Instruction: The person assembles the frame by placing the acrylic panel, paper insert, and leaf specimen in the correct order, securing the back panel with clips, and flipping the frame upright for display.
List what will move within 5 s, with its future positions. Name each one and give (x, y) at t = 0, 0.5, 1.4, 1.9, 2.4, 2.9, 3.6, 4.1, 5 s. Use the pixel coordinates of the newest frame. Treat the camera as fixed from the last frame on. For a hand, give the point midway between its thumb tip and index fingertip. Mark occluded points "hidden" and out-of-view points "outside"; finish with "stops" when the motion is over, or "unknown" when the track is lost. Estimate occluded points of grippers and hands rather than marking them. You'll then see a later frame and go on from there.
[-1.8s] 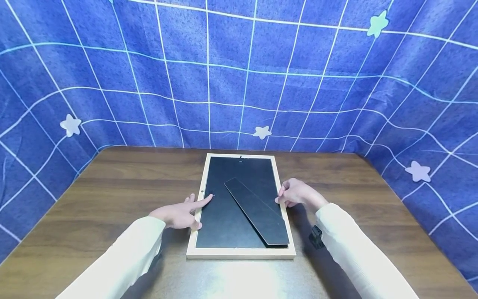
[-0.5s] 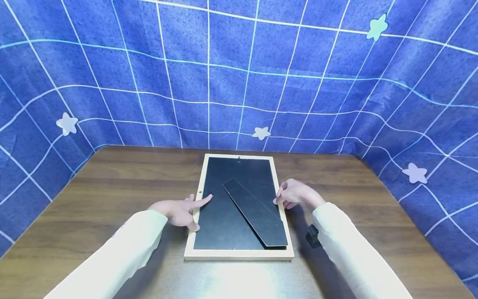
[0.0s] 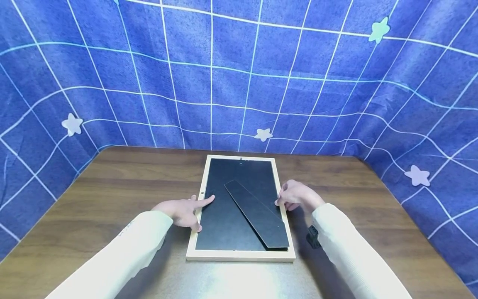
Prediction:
left hand: (203, 214) (203, 213) (230, 240) (231, 251) (228, 251) (222, 232) (200, 232) stops
right hand: (272, 203) (273, 203) (268, 185) (251, 171) (240, 165) stops

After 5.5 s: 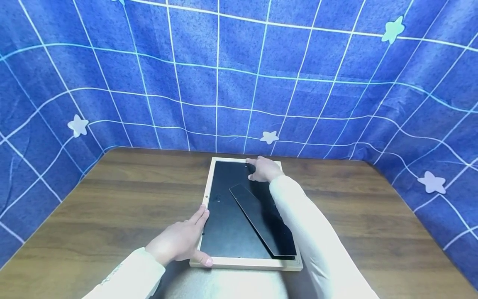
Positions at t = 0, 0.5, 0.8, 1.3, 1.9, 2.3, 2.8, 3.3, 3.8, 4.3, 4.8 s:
right hand: (242, 168) (243, 168) (246, 167) (251, 168) (249, 177) (252, 186) (251, 209) (245, 236) (239, 242) stops

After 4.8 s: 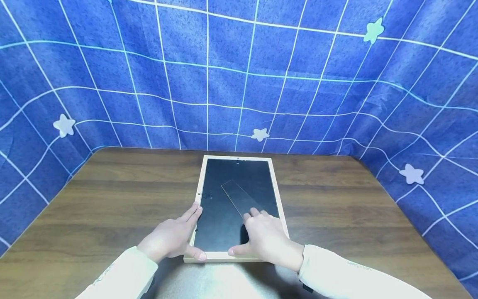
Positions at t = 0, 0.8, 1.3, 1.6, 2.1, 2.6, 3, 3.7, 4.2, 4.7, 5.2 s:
right hand: (234, 239) (237, 244) (237, 245) (237, 244) (236, 244) (234, 238) (232, 239) (233, 239) (233, 241) (232, 240) (239, 224)

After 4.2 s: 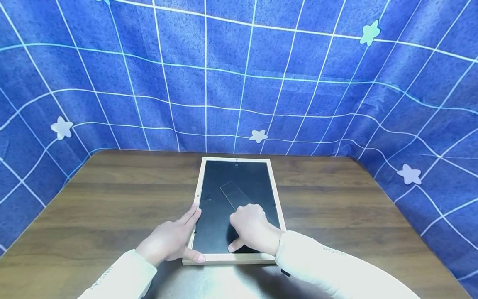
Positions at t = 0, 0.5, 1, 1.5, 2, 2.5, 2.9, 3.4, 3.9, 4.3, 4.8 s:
wooden picture frame with black back and stand: (237, 206) (237, 206) (237, 206) (237, 206) (237, 206) (237, 207) (237, 207) (237, 207) (237, 209) (238, 203) (242, 181)
left hand: (198, 235) (198, 234) (198, 233) (198, 215) (192, 210) (191, 208) (192, 211) (193, 212) (194, 211) (196, 207) (199, 182)
right hand: (232, 242) (231, 242) (238, 226) (254, 206) (266, 206) (266, 205) (267, 204) (266, 204) (267, 204) (267, 198) (273, 179)

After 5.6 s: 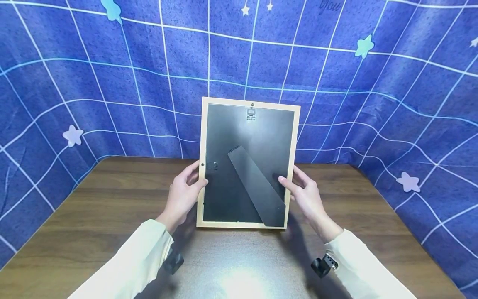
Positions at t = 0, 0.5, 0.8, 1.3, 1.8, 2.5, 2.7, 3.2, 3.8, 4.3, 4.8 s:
wooden picture frame with black back and stand: (246, 164) (248, 159) (248, 161) (249, 163) (249, 165) (250, 169) (251, 173) (251, 176) (253, 169) (253, 172) (257, 169)
left hand: (198, 170) (200, 172) (199, 173) (195, 164) (196, 166) (194, 171) (194, 176) (194, 179) (198, 171) stops
right hand: (280, 170) (282, 168) (282, 170) (283, 174) (273, 199) (277, 223) (276, 226) (276, 223) (275, 218) (274, 227) (277, 219)

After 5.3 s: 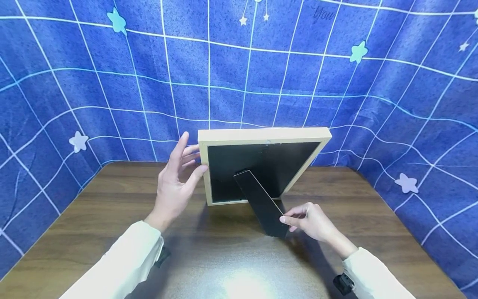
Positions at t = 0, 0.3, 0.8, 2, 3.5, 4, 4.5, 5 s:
left hand: (192, 153) (197, 148) (200, 147) (201, 145) (201, 144) (201, 142) stops
right hand: (276, 220) (276, 220) (280, 214) (309, 139) (265, 136) stops

